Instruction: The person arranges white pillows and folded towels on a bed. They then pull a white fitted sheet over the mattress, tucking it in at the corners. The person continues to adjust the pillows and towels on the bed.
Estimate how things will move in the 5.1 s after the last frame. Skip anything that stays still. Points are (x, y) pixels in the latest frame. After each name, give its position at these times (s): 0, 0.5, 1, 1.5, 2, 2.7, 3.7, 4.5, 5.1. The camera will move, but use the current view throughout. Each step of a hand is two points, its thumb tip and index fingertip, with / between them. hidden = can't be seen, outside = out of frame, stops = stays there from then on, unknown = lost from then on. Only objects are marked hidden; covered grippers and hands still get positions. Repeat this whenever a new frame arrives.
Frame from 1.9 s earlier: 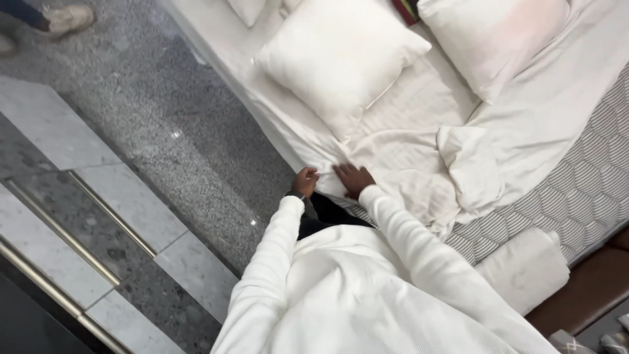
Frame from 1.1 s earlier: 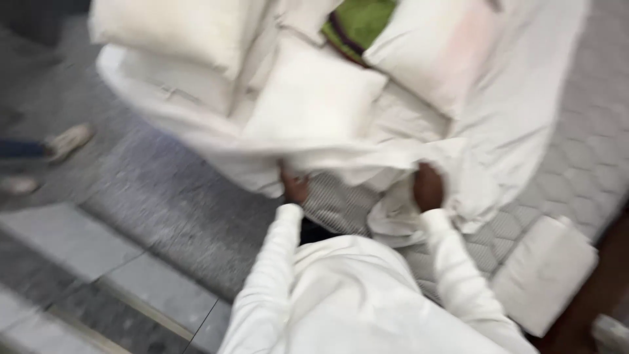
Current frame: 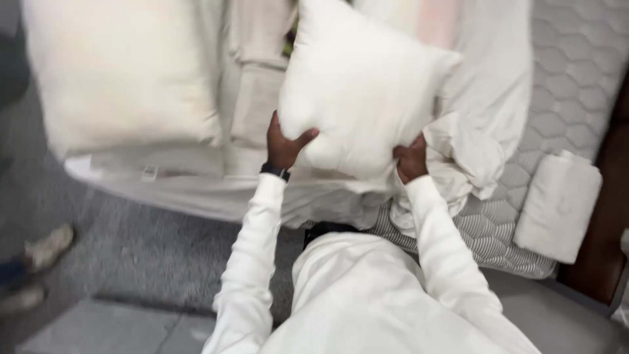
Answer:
white square cushion with pink stain: (359, 90) (503, 253) (509, 276) (610, 284) outside outside outside stops
crumpled white bed sheet: (457, 162) (457, 162) (457, 162) (457, 162) (457, 162) (457, 162) (592, 221) (548, 228) (561, 230)
left hand: (316, 130)/(294, 105) (358, 214)/(366, 188) (396, 251)/(418, 244) (436, 227)/(430, 202) (512, 236)/(515, 231) outside (554, 225)/(539, 210) (464, 219)/(434, 213) (491, 236)/(455, 217)
right hand: (397, 153)/(409, 125) (542, 260)/(523, 230) (494, 271)/(499, 264) (535, 287)/(535, 279) (623, 281)/(619, 273) outside (542, 229)/(572, 198) (528, 234)/(523, 220) (521, 239)/(521, 231)

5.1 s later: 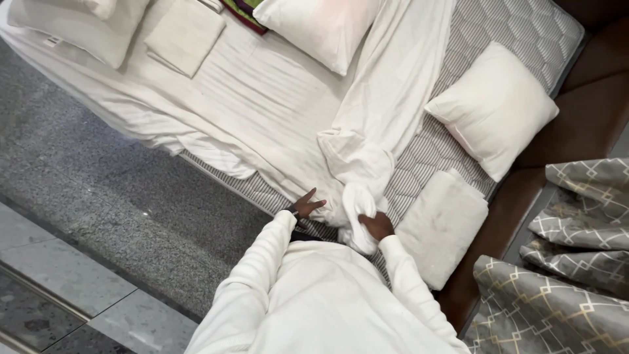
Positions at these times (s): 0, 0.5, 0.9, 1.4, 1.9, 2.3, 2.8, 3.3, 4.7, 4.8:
white square cushion with pink stain: (319, 25) (319, 25) (319, 25) (319, 25) (319, 25) (319, 25) outside outside (407, 128) (407, 128)
crumpled white bed sheet: (354, 169) (358, 161) (353, 158) (315, 160) (289, 140) (257, 87) (264, 71) stops
left hand: (327, 201)/(311, 186) (312, 194)/(304, 163) (298, 183)/(296, 174) (262, 194)/(261, 193) (204, 121)/(207, 112) (176, 51)/(147, 39) (228, 116)/(222, 96) (228, 128)/(228, 107) (322, 156)/(324, 149) (317, 161)/(319, 154)
right hand: (358, 218)/(367, 218) (364, 201)/(368, 196) (369, 190)/(371, 186) (329, 225)/(332, 219) (297, 188)/(301, 187) (289, 95)/(288, 89) (334, 58)/(339, 66) (346, 47)/(357, 57) (383, 191)/(400, 205) (398, 185)/(412, 202)

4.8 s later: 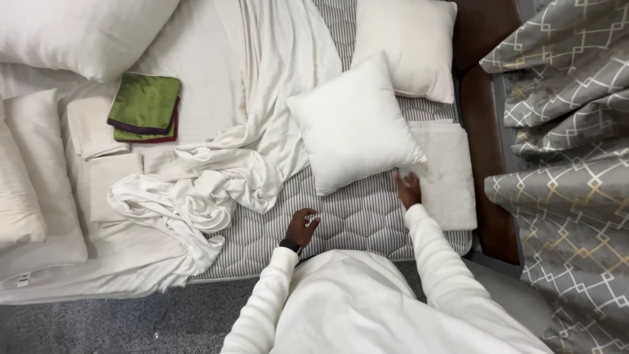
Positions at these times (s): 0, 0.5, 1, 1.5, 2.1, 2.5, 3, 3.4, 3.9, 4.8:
white square cushion with pink stain: (354, 124) (350, 127) (355, 170) (424, 16) outside hidden hidden hidden hidden hidden
cream rectangular pillow: (16, 187) (16, 187) (16, 187) (16, 187) (16, 187) (16, 187) (16, 187) (16, 187) (16, 187) (14, 211)
left hand: (318, 219)/(314, 211) (314, 230)/(309, 224) (298, 203)/(311, 202) (337, 31)/(326, 19) (257, 331)/(261, 328) outside outside outside (106, 334)/(106, 333) outside
right hand: (392, 175)/(411, 172) (385, 156)/(396, 150) (386, 196)/(395, 179) (486, 22)/(474, 14) (383, 206)/(383, 210) (316, 193)/(317, 195) (228, 257)/(226, 253) (140, 296)/(125, 292) (100, 250)/(105, 246) outside

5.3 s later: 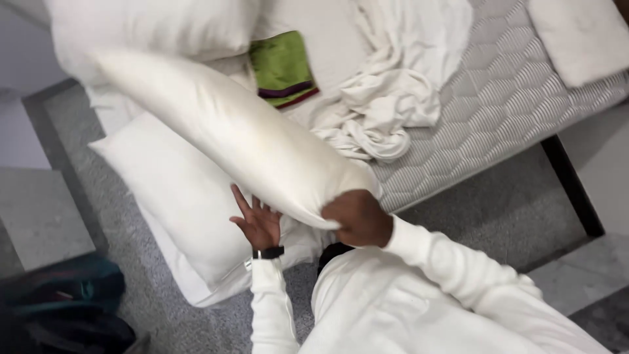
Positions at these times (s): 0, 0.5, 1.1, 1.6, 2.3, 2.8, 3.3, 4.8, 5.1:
cream rectangular pillow: (246, 133) (438, 182) (564, 91) (582, 54) (548, 44) (550, 45) (541, 59) (499, 61) (518, 54)
crumpled white bed sheet: (388, 108) (388, 108) (388, 108) (388, 108) (389, 97) (335, 124) (329, 124) stops
left hand: (233, 219)/(233, 187) (448, 187)/(416, 181) (588, 151)/(586, 138) (524, 114)/(513, 105) (424, 62)/(410, 56) (359, 156)/(342, 176) (499, 117)/(473, 113) (559, 103)/(503, 82) (560, 100)/(501, 85)
right hand: (336, 228)/(327, 218) (510, 261)/(516, 269) outside (588, 103)/(614, 71) (555, 92)/(561, 60) (559, 90)/(567, 59) (603, 63)/(621, 55) (605, 69)/(592, 86) (620, 65)/(618, 71)

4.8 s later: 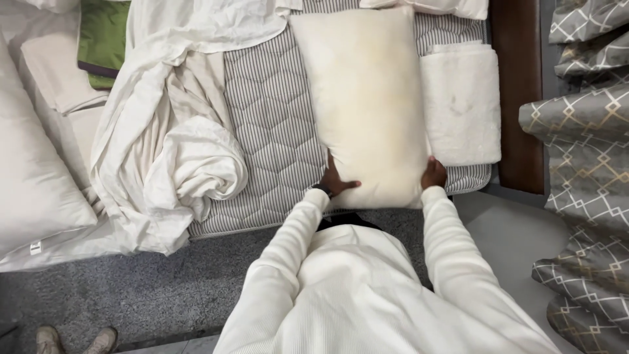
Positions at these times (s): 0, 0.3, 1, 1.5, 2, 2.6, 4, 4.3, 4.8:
cream rectangular pillow: (366, 108) (381, 107) (341, 90) stops
white rectangular pillow with tag: (34, 162) (34, 162) (34, 162) (34, 162) (34, 162) (16, 139) (116, 292) (207, 260) (231, 214)
left hand: (362, 184)/(326, 146) (361, 183)/(327, 147) (260, 226)/(253, 222) (200, 316)/(200, 313) (148, 328)/(145, 328) (16, 312)/(27, 303) outside (47, 310)/(48, 299) (109, 280)/(120, 265)
right hand: (432, 154)/(426, 164) (434, 158)/(438, 160) (304, 173)/(299, 159) (255, 191)/(255, 182) (109, 245)/(110, 233) (1, 237)/(24, 235) outside outside (242, 334)/(284, 297)

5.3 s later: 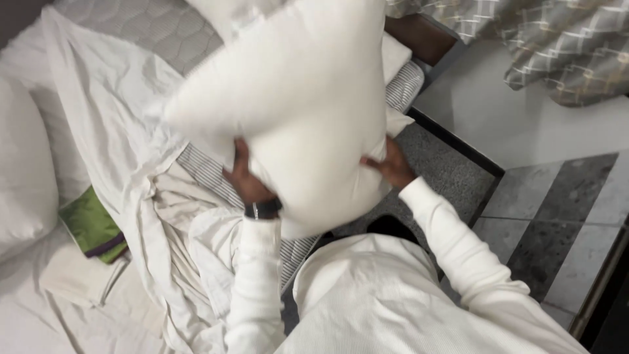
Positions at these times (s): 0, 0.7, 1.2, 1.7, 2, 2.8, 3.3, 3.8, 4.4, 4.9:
white rectangular pillow with tag: (305, 108) (306, 79) (317, 66) (310, 52) (299, 44) (261, 51) stops
left hand: (240, 142)/(232, 128) (324, 80)/(278, 87) (322, 72)/(282, 74) (312, 71)/(277, 76) (331, 107)/(301, 115) (375, 304)/(374, 301) (366, 330)/(370, 336) outside (243, 331)/(246, 331) (266, 346)/(269, 344)
right hand: (359, 162)/(366, 130) (316, 68)/(324, 26) (313, 63)/(315, 22) (309, 59)/(308, 18) (310, 58)/(301, 31) (318, 215)/(301, 212) (274, 300)/(264, 304) (246, 293)/(240, 296) (230, 308)/(228, 311) (242, 288)/(244, 288)

